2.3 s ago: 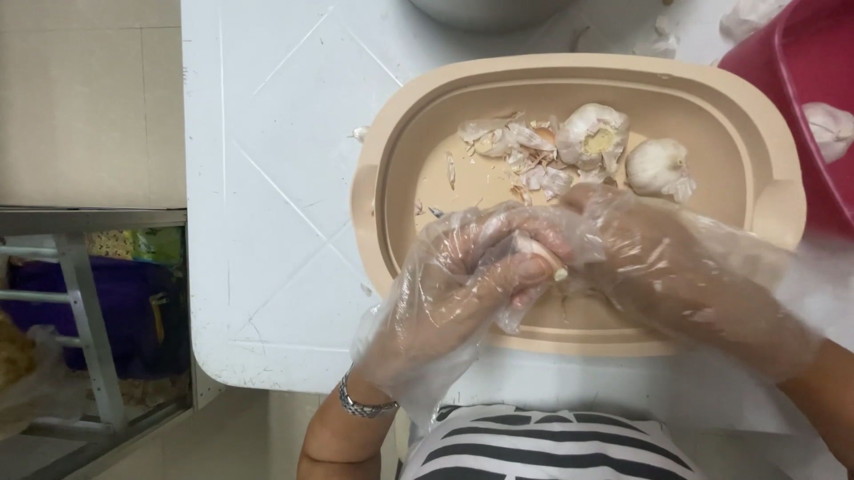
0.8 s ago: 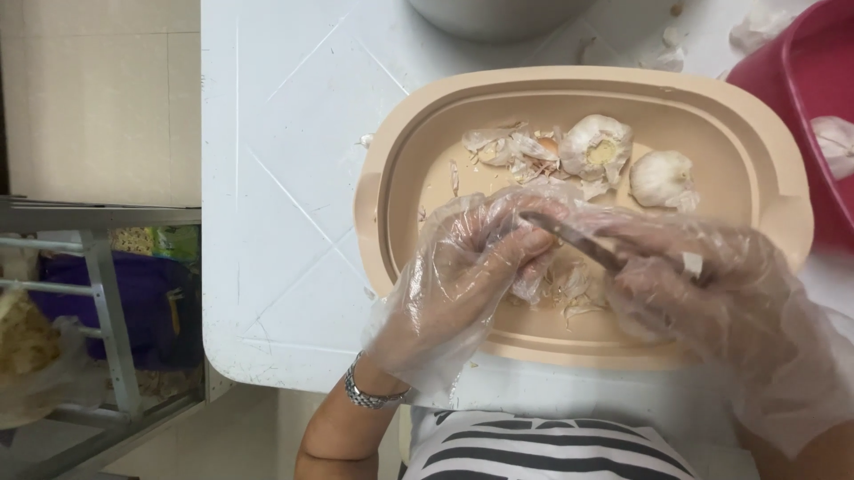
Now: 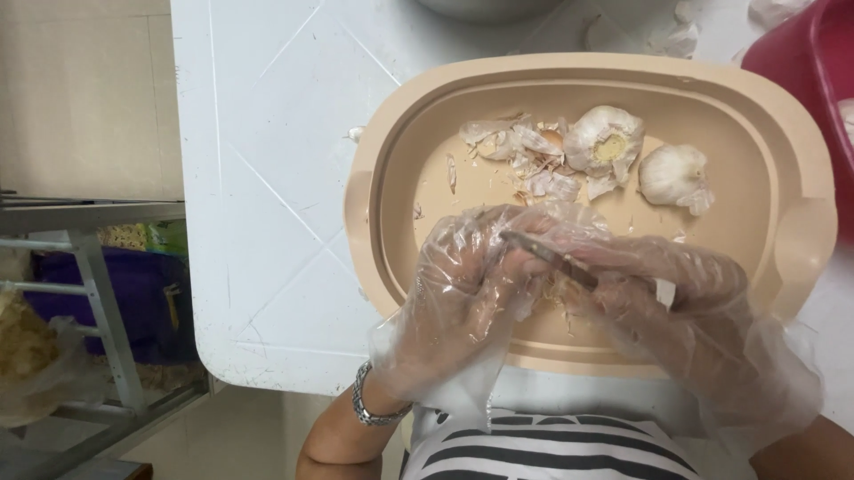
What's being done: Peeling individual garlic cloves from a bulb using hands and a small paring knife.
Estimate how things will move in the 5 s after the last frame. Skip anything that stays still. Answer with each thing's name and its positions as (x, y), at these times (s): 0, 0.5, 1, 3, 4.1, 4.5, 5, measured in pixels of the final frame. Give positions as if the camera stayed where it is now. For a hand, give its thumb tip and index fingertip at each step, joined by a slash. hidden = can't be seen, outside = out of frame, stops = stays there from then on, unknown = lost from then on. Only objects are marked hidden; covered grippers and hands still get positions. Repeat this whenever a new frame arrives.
green-handled paring knife: (592, 283) (588, 272) (599, 270) (549, 204) stops
single garlic clove: (541, 247) (540, 250) (543, 245) (563, 273) (558, 242) (575, 240) (580, 255)
left hand: (495, 259)/(539, 269) (536, 259)/(556, 255) (549, 259)/(550, 223) (557, 266)/(590, 258) (549, 241)/(585, 236) (570, 238)/(590, 223) (568, 262)/(576, 214)
right hand: (602, 293)/(573, 258) (607, 275)/(583, 250) (615, 278)/(591, 239) (603, 252)/(580, 201) (673, 248)/(656, 251) (607, 264)/(602, 257) (616, 280)/(613, 252)

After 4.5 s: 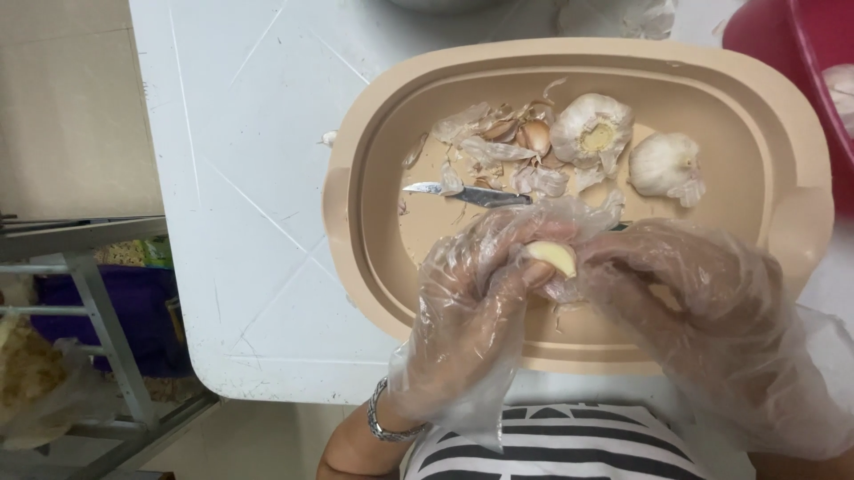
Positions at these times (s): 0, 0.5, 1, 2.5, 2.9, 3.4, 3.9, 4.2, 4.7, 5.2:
single garlic clove: (552, 256) (563, 266) (569, 270) (572, 257) (572, 263) (574, 268) (581, 273) (581, 275) (545, 243) (548, 272)
left hand: (546, 255)/(569, 235) (548, 278)/(554, 226) (549, 277)/(561, 240) (563, 278)/(532, 247) (580, 284)/(566, 252) (578, 281)/(572, 255) (581, 285)/(573, 263) (574, 298)/(599, 272) (551, 251)/(543, 225) (533, 264)/(552, 240)
right hand: (592, 273)/(587, 265) (605, 287)/(599, 258) (603, 275)/(591, 258) (597, 258)/(584, 251) (601, 274)/(591, 255) (604, 273)/(597, 264) (606, 281)/(603, 271) (607, 283)/(613, 288) (618, 277)/(622, 274) (614, 267)/(594, 252)

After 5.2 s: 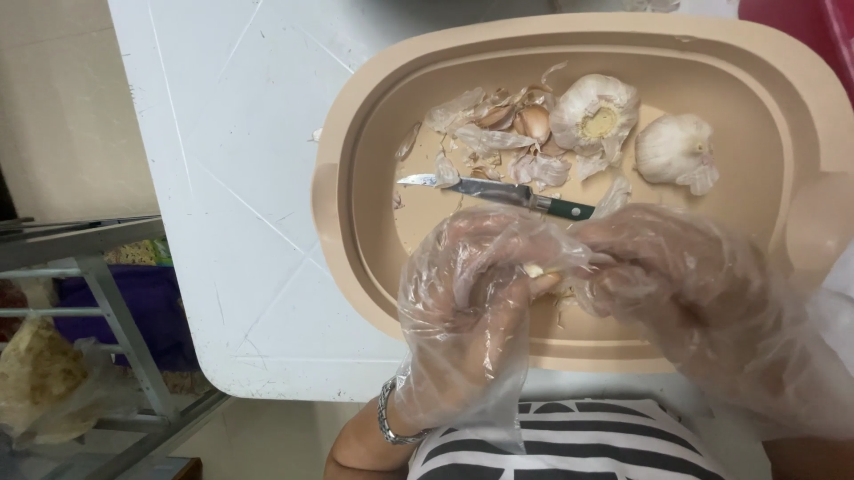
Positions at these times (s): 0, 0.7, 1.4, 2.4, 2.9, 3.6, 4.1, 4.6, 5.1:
single garlic clove: (542, 276) (570, 291) (553, 273) (563, 276) (547, 265) (549, 271) (560, 276) (519, 267) (502, 296)
left hand: (522, 272)/(542, 245) (567, 305)/(556, 279) (555, 285)/(549, 246) (560, 308)/(533, 236) (550, 273)/(563, 252) (530, 285)/(550, 287) (543, 303)/(561, 286) (518, 281)/(541, 231) (510, 319)/(523, 275)
right hand: (613, 267)/(592, 251) (614, 289)/(616, 302) (617, 292)/(619, 309) (613, 272)/(588, 261) (619, 238)/(611, 215) (584, 294)/(568, 254) (600, 294)/(577, 256) (595, 226)/(567, 186) (587, 236)/(565, 195)

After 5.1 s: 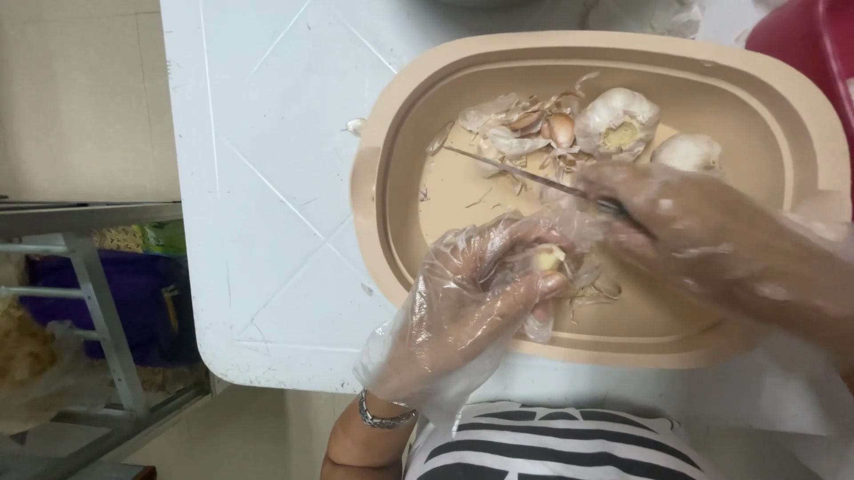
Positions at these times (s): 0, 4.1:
green-handled paring knife: (567, 189) (609, 285)
single garlic clove: (548, 259) (575, 276)
left hand: (556, 278)/(568, 241) (572, 296)/(579, 270)
right hand: (604, 232)/(583, 194) (629, 311)/(609, 265)

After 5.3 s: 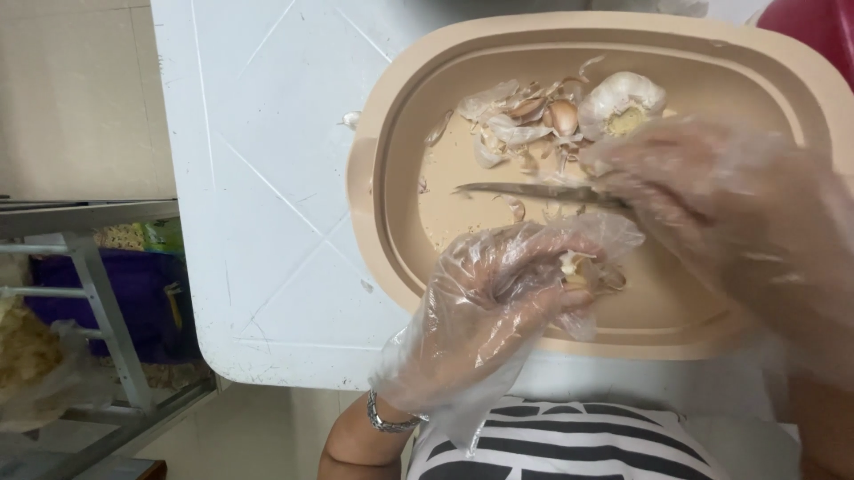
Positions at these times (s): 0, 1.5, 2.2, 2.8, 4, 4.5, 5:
green-handled paring knife: (590, 196) (568, 191) stops
single garlic clove: (572, 267) (594, 277) (576, 235) (601, 260) (602, 251) (594, 251) (586, 256)
left hand: (586, 293)/(594, 253) (592, 291)/(604, 245) (587, 249)/(590, 220) (606, 271)/(600, 244) (609, 266)/(601, 236) (600, 261)/(586, 226) (598, 263)/(585, 237)
right hand: (627, 193)/(609, 172) (629, 266)/(630, 269) (642, 246)/(615, 238) (645, 247)/(617, 249) (630, 258)/(631, 257) (634, 243)/(610, 234) (626, 262)/(615, 240)

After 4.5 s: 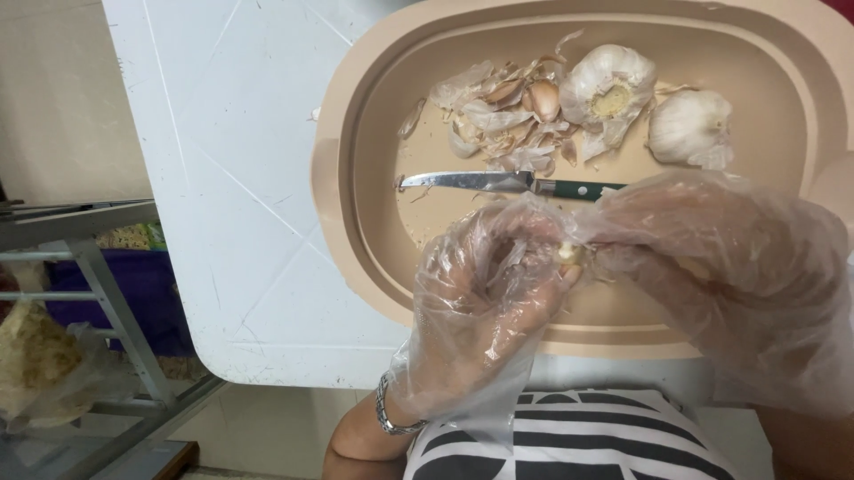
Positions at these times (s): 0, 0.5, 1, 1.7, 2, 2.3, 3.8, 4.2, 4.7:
single garlic clove: (570, 255) (564, 259) (576, 272) (571, 273) (570, 272) (575, 277) (578, 275) (583, 277) (574, 264)
left hand: (573, 270)/(555, 232) (570, 272)/(555, 244) (581, 286)/(566, 264) (545, 288)/(534, 247) (560, 284)/(556, 254) (552, 283)/(564, 241) (566, 286)/(538, 241) (570, 287)/(551, 221) (559, 288)/(555, 245)
right hand: (615, 244)/(592, 232) (611, 261)/(600, 236) (616, 260)/(609, 243) (728, 229)/(621, 242) (693, 280)/(633, 250) (614, 270)/(611, 288) (623, 276)/(599, 256) (621, 253)/(605, 243) (599, 256)/(617, 238)

